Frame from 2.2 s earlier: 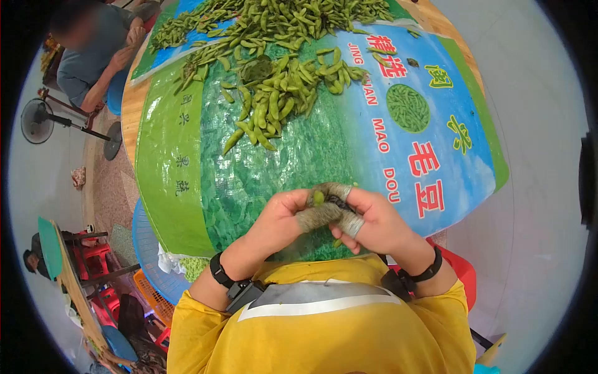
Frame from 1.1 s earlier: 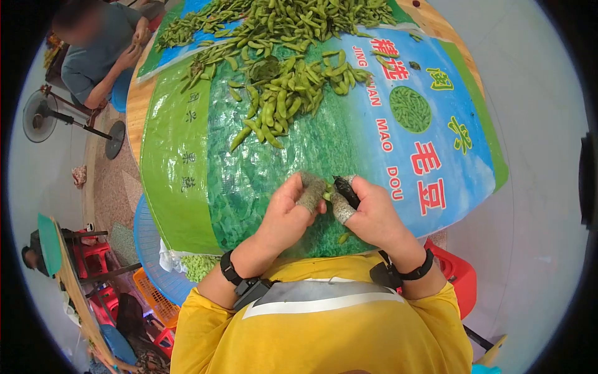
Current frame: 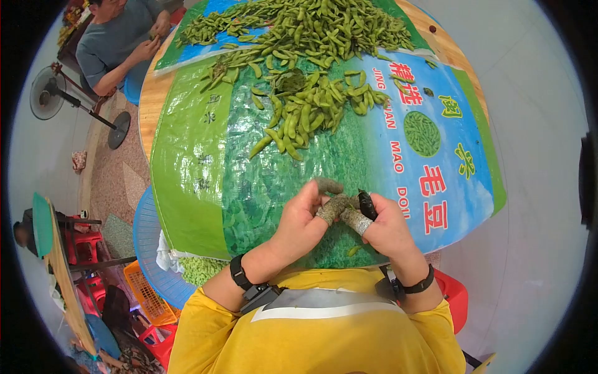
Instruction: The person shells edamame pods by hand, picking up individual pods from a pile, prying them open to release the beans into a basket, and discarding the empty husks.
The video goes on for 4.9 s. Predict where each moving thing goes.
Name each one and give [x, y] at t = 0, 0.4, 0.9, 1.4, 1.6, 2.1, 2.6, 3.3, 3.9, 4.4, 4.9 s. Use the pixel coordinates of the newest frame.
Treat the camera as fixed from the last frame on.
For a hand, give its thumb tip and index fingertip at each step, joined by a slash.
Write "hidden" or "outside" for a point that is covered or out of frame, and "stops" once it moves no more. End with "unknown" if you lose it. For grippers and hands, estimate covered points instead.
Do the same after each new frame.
small black-handled shelling knife: [367, 206] [371, 201] [362, 177] [332, 153] [346, 194] [359, 207] [369, 226] [366, 219] [360, 214] [364, 203] [364, 199]
green edamame pod: [338, 206] [341, 219] [345, 236] stops
green edamame pod: hidden hidden hidden [307, 151] [315, 163] [334, 195] [344, 202] hidden hidden [343, 199] [325, 197]
left hand: [340, 203]/[342, 198] [340, 208]/[339, 205] [300, 187]/[312, 199] [300, 177]/[310, 183] [318, 187]/[328, 186] [331, 214]/[333, 210] [339, 217]/[345, 216] [342, 215]/[341, 224] [335, 204]/[341, 216] [334, 209]/[345, 208] [340, 198]/[346, 200]
right hand: [345, 216]/[350, 209] [348, 209]/[350, 209] [347, 191]/[353, 176] [319, 165]/[326, 152] [332, 201]/[332, 183] [357, 218]/[342, 192] [354, 216]/[337, 200] [355, 229]/[342, 204] [348, 220]/[337, 197] [354, 214]/[345, 190] [353, 209]/[347, 181]

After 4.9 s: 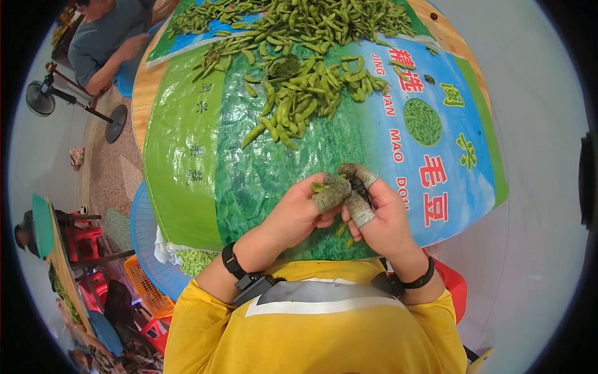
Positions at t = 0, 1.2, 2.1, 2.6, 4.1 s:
small black-handled shelling knife: [361, 191] [367, 196] [336, 175] [326, 125] [354, 183]
green edamame pod: [320, 188] [356, 183] [348, 215] [344, 231] [344, 231]
left hand: [336, 189]/[342, 191] [342, 203]/[343, 200] [303, 166]/[322, 192] [291, 172]/[301, 173] [323, 190]/[329, 184]
right hand: [349, 201]/[343, 171] [346, 204]/[349, 198] [323, 189]/[324, 177] [318, 135]/[321, 121] [351, 195]/[338, 172]

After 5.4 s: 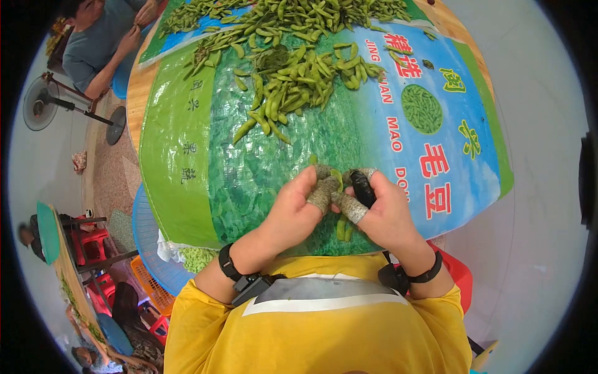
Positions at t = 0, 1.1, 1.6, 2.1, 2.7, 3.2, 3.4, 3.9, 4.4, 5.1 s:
small black-handled shelling knife: [363, 189] [355, 177] [333, 148] [341, 165] [339, 174] [347, 192] [354, 191] [359, 189] [350, 170] [371, 177]
green edamame pod: [336, 180] [343, 219] [343, 219] [343, 219] hidden hidden hidden hidden hidden hidden
green edamame pod: [313, 160] [313, 160] [312, 169] [314, 166] [317, 163] [315, 167] [314, 164] [323, 171] [332, 168] [341, 166]
left hand: [326, 195]/[340, 178] [280, 168]/[295, 168] [287, 170]/[296, 168] [312, 187]/[319, 184] [304, 187]/[314, 182] [300, 179]/[309, 183] [297, 172]/[308, 178] [309, 161]/[322, 180] [320, 156]/[322, 170] [325, 174]/[332, 176]
right hand: [344, 197]/[347, 183] [345, 190]/[357, 181] [322, 162]/[333, 152] [319, 162]/[319, 164] [338, 191]/[320, 164] [337, 178]/[314, 165] [339, 178]/[312, 158] [342, 182]/[324, 163] [340, 176]/[351, 166] [349, 172]/[348, 177]

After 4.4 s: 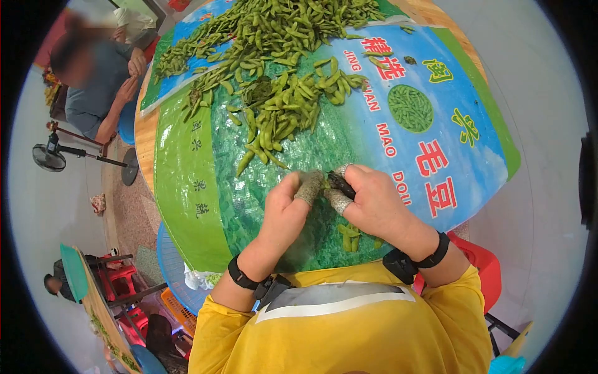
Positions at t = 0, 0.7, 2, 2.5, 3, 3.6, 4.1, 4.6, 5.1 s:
small black-handled shelling knife: [342, 185] [357, 191] [293, 166] [313, 187] [341, 182] [346, 194] [358, 228] [349, 210] [357, 203]
green edamame pod: [326, 186] [331, 184] [321, 218] hidden hidden hidden hidden hidden hidden
green edamame pod: [276, 160] [276, 160] [276, 160] [296, 176] [323, 202] [323, 183] [327, 207] stops
left hand: [311, 177]/[317, 190] [317, 194]/[325, 194] [249, 188]/[262, 200] [277, 196]/[287, 192] [308, 201]/[311, 199] [316, 210]/[325, 203] [313, 220]/[319, 223] [320, 227]/[313, 220] [324, 224]/[331, 226]
right hand: [333, 192]/[343, 181] [335, 190]/[337, 194] [290, 181]/[298, 172] [286, 191]/[292, 185] [321, 194]/[323, 190] [342, 204]/[326, 183] [340, 217]/[320, 206] [345, 217]/[328, 206] [338, 207]/[331, 199]

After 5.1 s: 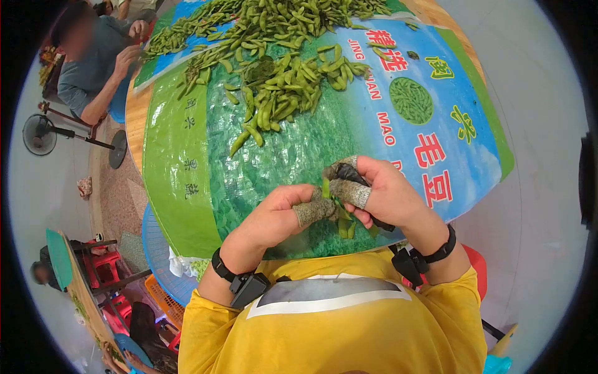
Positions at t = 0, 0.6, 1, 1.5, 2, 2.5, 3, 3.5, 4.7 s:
small black-handled shelling knife: [359, 187] [351, 185] [364, 183] [359, 188] [351, 192] [350, 209] [353, 203] [351, 213] [357, 176]
green edamame pod: [326, 189] [328, 192] [329, 194] [334, 180] [329, 183] [323, 187] [336, 191] [337, 186] [321, 187]
left hand: [324, 207]/[331, 210] [319, 202]/[328, 208] [313, 191]/[322, 186] [316, 194]/[328, 184] [314, 195]/[322, 175] [308, 201]/[313, 201] [309, 204]/[316, 207] [318, 209]/[325, 202] [317, 166]/[316, 172]
right hand: [339, 190]/[331, 182] [329, 196]/[334, 195] [341, 188]/[341, 187] [340, 200]/[342, 192] [331, 204]/[332, 201] [323, 209]/[321, 204] [326, 213]/[329, 204] [330, 208]/[328, 209] [336, 189]/[337, 184]

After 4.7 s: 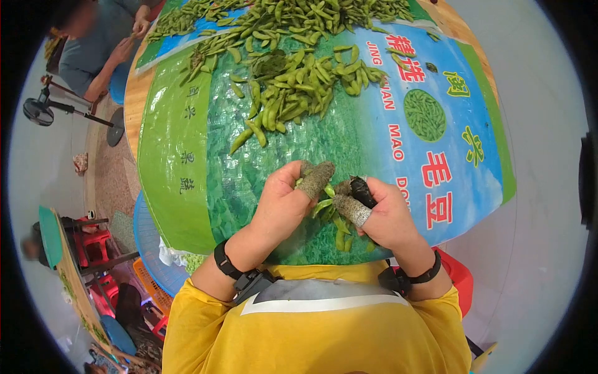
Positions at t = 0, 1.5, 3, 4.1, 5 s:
small black-handled shelling knife: [363, 193] [303, 160] [340, 194] [364, 217] [365, 209]
green edamame pod: [257, 133] [257, 133] [313, 175] [331, 193] [337, 193]
left hand: [322, 178]/[320, 184] [245, 190]/[258, 192] [312, 202]/[320, 203] [329, 216]/[322, 206] [333, 211]/[334, 222]
right hand: [340, 204]/[341, 198] [298, 170]/[301, 155] [337, 207]/[324, 182] [353, 213]/[335, 198] [347, 199]/[344, 205]

